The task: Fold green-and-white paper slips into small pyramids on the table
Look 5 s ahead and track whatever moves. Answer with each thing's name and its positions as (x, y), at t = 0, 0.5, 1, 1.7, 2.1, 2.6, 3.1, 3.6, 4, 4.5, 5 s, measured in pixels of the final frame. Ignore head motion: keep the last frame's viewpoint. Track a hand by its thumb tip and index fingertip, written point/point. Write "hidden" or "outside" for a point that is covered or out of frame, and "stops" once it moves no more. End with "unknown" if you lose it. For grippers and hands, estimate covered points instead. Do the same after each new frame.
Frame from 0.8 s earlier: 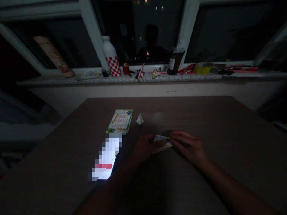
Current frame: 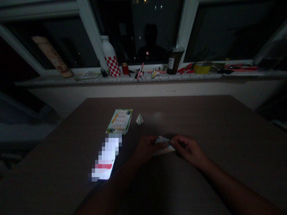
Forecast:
folded green-and-white paper slip: (163, 145) (163, 145) (163, 145) (163, 147) (164, 146) (167, 147) (168, 150) (168, 149) (168, 149) (167, 145) (167, 145)
left hand: (167, 145)/(166, 144) (167, 145)/(167, 144) (166, 145)/(164, 142) (168, 147)/(166, 145) (168, 148)/(165, 144) (168, 148)/(165, 141) (157, 152)/(164, 144) (162, 156)/(164, 149) (162, 153)/(163, 149) (162, 151)/(162, 150) (163, 147)/(163, 148)
right hand: (171, 142)/(173, 148) (171, 142)/(178, 155) (175, 137)/(175, 148) (169, 142)/(174, 152) (176, 136)/(172, 145) (172, 144)/(171, 145) (172, 142)/(165, 137) (177, 159)/(171, 153) (175, 157)/(167, 152) (176, 152)/(170, 154) (173, 147)/(171, 150)

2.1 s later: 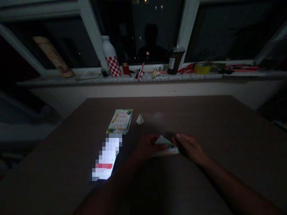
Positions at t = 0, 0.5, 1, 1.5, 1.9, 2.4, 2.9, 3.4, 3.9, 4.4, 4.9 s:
left hand: (168, 147)/(166, 144) (168, 148)/(166, 141) (157, 152)/(165, 144) (162, 156)/(164, 149) (162, 153)/(163, 149) (162, 151)/(162, 150) (163, 147)/(163, 148) (163, 147)/(164, 144) (163, 146)/(163, 147) stops
right hand: (176, 136)/(173, 145) (172, 144)/(171, 145) (172, 142)/(165, 137) (177, 159)/(171, 153) (176, 157)/(168, 152) (176, 152)/(170, 154) (174, 147)/(171, 151) (172, 146)/(170, 149) (174, 146)/(172, 150) (173, 147)/(169, 147) (172, 149)/(169, 151)

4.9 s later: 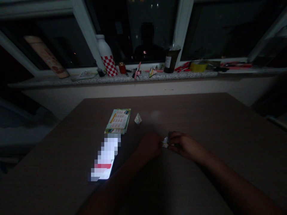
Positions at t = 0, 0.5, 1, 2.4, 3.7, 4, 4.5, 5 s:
folded green-and-white paper slip: (165, 143) (167, 143) (167, 143) (166, 141) (169, 143) (169, 143) (167, 139) (167, 131)
left hand: (161, 144)/(162, 145) (161, 144)/(163, 144) (161, 143)/(162, 144) (162, 144)/(162, 144) (162, 143)/(163, 143) (162, 143)/(164, 143) (160, 139)/(163, 140) (164, 138)/(160, 132)
right hand: (170, 147)/(167, 148) (172, 145)/(172, 147) (173, 143)/(171, 146) (168, 145)/(167, 146) (182, 147)/(176, 144) (178, 143)/(175, 143) (171, 142)/(171, 142) (171, 137)/(171, 130)

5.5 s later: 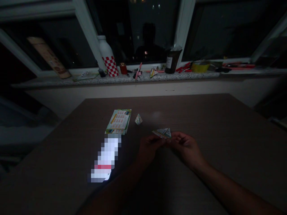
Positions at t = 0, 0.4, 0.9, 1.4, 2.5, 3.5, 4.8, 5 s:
folded green-and-white paper slip: (165, 134) (165, 135) (166, 134) (172, 136) stops
left hand: (165, 139)/(166, 140) (160, 136)/(160, 140) (156, 134)/(156, 137) (161, 137)/(160, 141) (165, 142)/(157, 138) (161, 138)/(161, 137) (165, 139)/(165, 144) (165, 139)/(165, 145)
right hand: (168, 140)/(169, 138) (167, 141)/(169, 140) (169, 140)/(170, 136) (169, 140)/(170, 135) (168, 141)/(170, 136) (170, 140)/(173, 134) stops

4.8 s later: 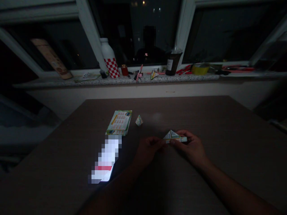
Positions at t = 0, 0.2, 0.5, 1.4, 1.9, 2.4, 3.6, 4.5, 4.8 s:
folded green-and-white paper slip: (172, 137) (172, 137) (172, 138) (172, 138) (171, 139) (172, 138) (171, 138) (163, 140) (162, 140)
left hand: (165, 140)/(166, 146) (165, 140)/(166, 146) (164, 141)/(166, 149) (162, 138)/(163, 146) (162, 142)/(160, 150) (162, 141)/(160, 151) (163, 141)/(160, 154) (167, 142)/(167, 148) (167, 143)/(169, 147)

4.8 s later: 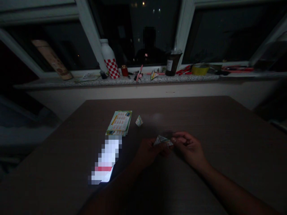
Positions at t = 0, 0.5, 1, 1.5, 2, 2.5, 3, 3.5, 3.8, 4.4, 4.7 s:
left hand: (167, 143)/(169, 147) (166, 141)/(167, 145) (166, 141)/(167, 147) (167, 143)/(168, 149) (168, 143)/(168, 150) (170, 146)/(170, 152) (170, 146)/(170, 151) (167, 142)/(169, 147) (168, 146)/(165, 143) (165, 148)/(166, 148) (161, 144)/(162, 145)
right hand: (172, 140)/(173, 136) (171, 141)/(174, 133) (171, 143)/(167, 139) (171, 143)/(169, 142) (172, 143)/(170, 146) (172, 143)/(175, 154) (172, 142)/(177, 157) (172, 143)/(171, 145) (171, 145)/(170, 148) (170, 151)/(166, 151) (170, 152)/(166, 152)

